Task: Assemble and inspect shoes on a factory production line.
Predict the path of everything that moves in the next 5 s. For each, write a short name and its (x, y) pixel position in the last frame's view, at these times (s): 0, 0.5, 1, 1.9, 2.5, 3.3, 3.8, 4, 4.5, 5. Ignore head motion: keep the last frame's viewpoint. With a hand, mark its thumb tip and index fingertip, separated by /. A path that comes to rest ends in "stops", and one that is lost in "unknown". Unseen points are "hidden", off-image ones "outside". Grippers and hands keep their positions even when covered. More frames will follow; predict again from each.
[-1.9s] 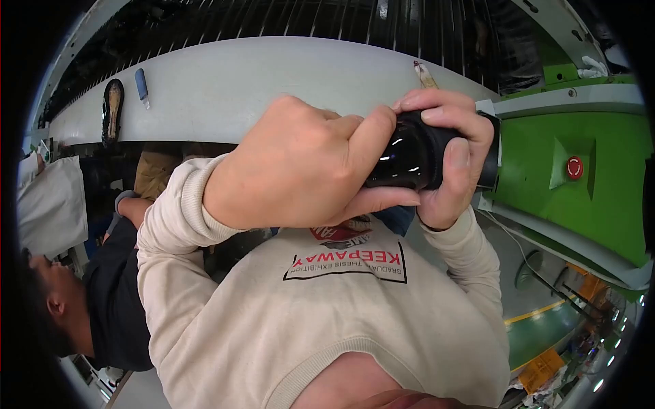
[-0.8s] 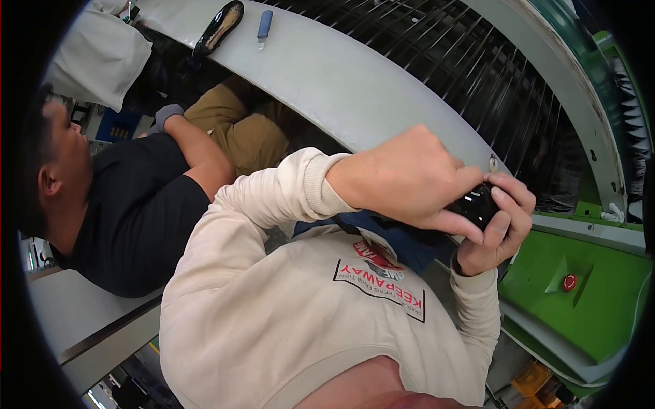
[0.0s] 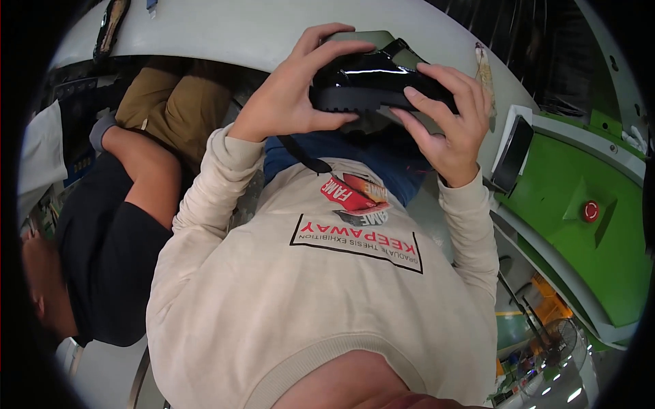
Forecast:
black patent strap shoe with chunky sole: (379, 78) (388, 81) (387, 78) (403, 78) (398, 84) (420, 95) (421, 93) (429, 85) (425, 52) (412, 77)
left hand: (353, 120)/(371, 44) (368, 113)/(365, 37) unknown
right hand: (403, 112)/(413, 90) (409, 111)/(439, 55) (410, 110)/(443, 58) (416, 104)/(442, 64) (407, 114)/(437, 73) (417, 121)/(445, 80) (421, 121)/(445, 81) (435, 121)/(493, 75) (452, 119)/(474, 65) (415, 114)/(470, 74)

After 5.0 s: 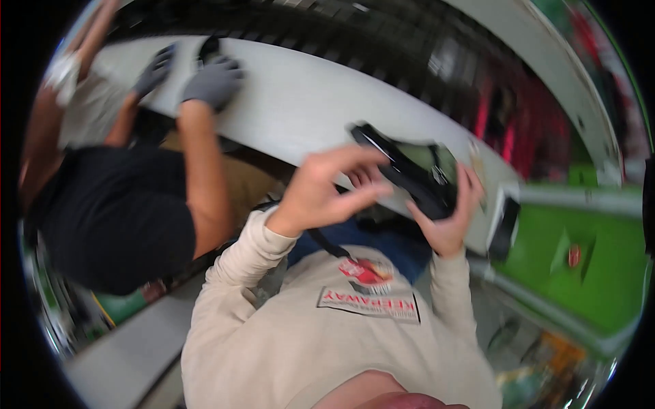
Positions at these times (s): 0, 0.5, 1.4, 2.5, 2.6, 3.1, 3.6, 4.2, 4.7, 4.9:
black patent strap shoe with chunky sole: (409, 172) (396, 172) (412, 178) (413, 187) (412, 194) (413, 199) (412, 191) (409, 188) (409, 176) (407, 179)
left hand: (381, 190)/(386, 152) (465, 283)/(499, 231) (399, 192)/(400, 145) (394, 211)/(394, 159) (390, 215)/(390, 161) (387, 210)/(398, 166) (398, 215)/(391, 155) (395, 207)/(390, 156) (401, 198)/(391, 157) (399, 197)/(386, 158)
right hand: (412, 204)/(458, 165) (404, 232)/(450, 175) (402, 207)/(447, 166) (411, 212)/(453, 165) (406, 215)/(454, 162) (406, 212)/(444, 168) (405, 210)/(442, 172) (404, 209)/(439, 172) (405, 209)/(440, 167) (404, 212)/(439, 165)

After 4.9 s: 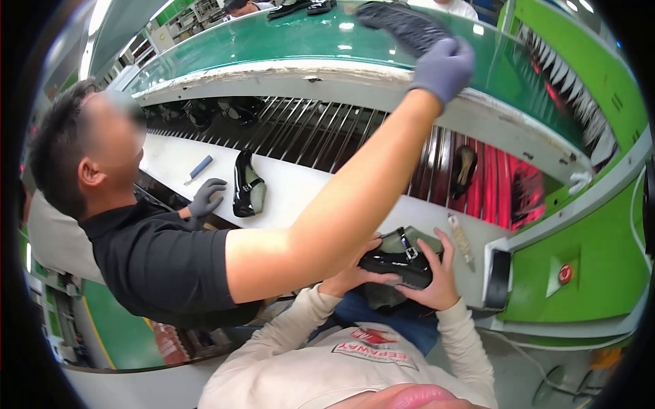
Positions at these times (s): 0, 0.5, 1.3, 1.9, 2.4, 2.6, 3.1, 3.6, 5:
black patent strap shoe with chunky sole: (401, 259) (396, 254) (406, 279) (512, 119) (397, 16) (382, 30) stops
left hand: (394, 273)/(379, 243) (385, 268)/(369, 236) (347, 219)/(371, 235) (392, 183)/(386, 179) (405, 197)/(402, 194) (398, 204)/(395, 200) (412, 217)/(408, 212) (402, 216)/(399, 211) (417, 208)/(412, 204)
right hand: (401, 285)/(421, 241) (397, 284)/(408, 240) (408, 315)/(440, 277) (499, 176)/(572, 138) (398, 50)/(407, 23) (448, 33)/(457, 2) unknown

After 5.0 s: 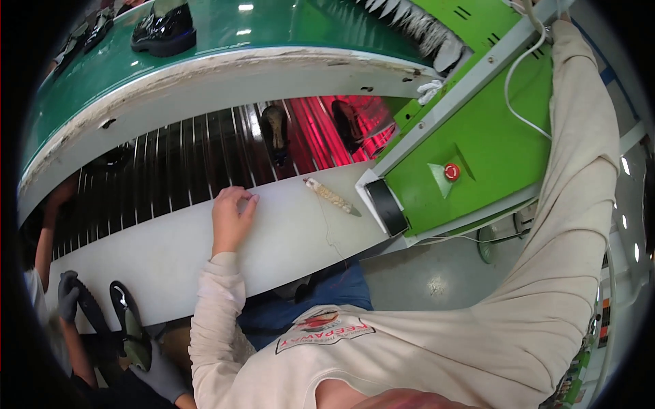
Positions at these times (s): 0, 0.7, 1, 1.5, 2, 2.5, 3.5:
stack of black rubber soles: hidden (603, 106) (578, 100) (574, 89) (564, 79) (556, 72) (568, 78)
left hand: (263, 206)/(256, 205) (246, 210)/(241, 209) (237, 211)/(233, 212) (236, 209)/(229, 211) (234, 207)/(229, 208) (231, 208)/(226, 210) (233, 210)/(227, 213)
right hand: (552, 13)/(553, 8) (595, 102)/(600, 88) (581, 89)/(580, 86) (565, 69)/(567, 67) (589, 82)/(590, 82) (582, 87)/(587, 91) (554, 71)/(572, 71)

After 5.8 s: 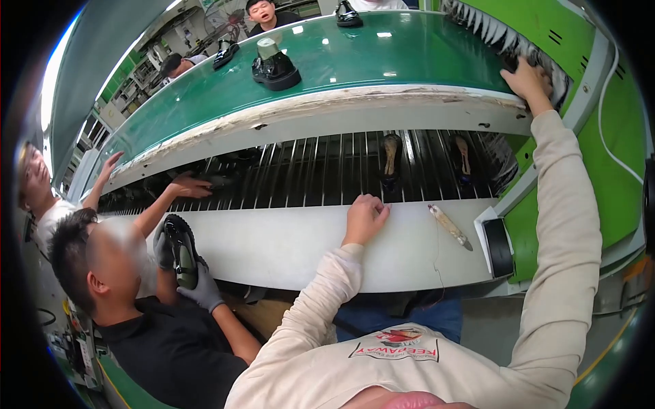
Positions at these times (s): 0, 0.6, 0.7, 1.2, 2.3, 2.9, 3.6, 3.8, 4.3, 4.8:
black rubber sole: (515, 63) (484, 35) (409, 41) (373, 55) stops
black rubber sole: hidden hidden hidden hidden (515, 58) (413, 254) (395, 259) (372, 263) (362, 245) (358, 254)
left hand: (386, 207)/(376, 212) (412, 210)/(406, 213) (415, 211)/(409, 213) (427, 211)/(420, 212) (426, 210)/(418, 213) (383, 201)/(383, 202) (366, 260)/(360, 230) (376, 230)/(364, 218) (369, 230)/(361, 218) (365, 243)/(359, 232)
right hand: (498, 69)/(515, 58) (473, 45)/(492, 47) (431, 48)/(452, 37) (548, 61)/(562, 62) (517, 51)/(518, 50) (387, 238)/(366, 102) (373, 270)/(332, 200) (340, 337)/(292, 304) (343, 299)/(323, 206) (375, 302)/(396, 276)

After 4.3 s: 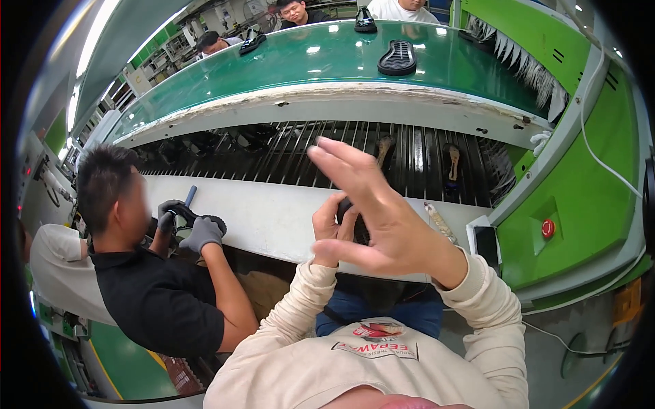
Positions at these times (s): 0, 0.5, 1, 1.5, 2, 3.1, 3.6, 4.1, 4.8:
black rubber sole: (354, 223) (349, 233) (361, 221) (356, 238) (376, 278) (368, 233) (361, 229) (344, 227) (356, 233)
black patent shoe upper on green last: (452, 168) (452, 168) (452, 168) (452, 168) (452, 168) (447, 162) (433, 175) (402, 234) (402, 219)
left hand: (361, 207)/(356, 196) (356, 220)/(353, 209) (357, 222)/(352, 209) (350, 233)/(349, 217) (373, 276)/(370, 265) (362, 203)/(351, 189) (362, 192)/(346, 175) (421, 212)/(412, 193) (348, 197)/(338, 188)
right hand: (323, 249)/(318, 153) (346, 238)/(368, 220) (310, 293)/(244, 181) (361, 241)/(364, 215) (383, 275)/(384, 263) (433, 178)/(451, 154) (442, 178)/(440, 165) (419, 254)/(423, 221) (389, 254)/(405, 232)

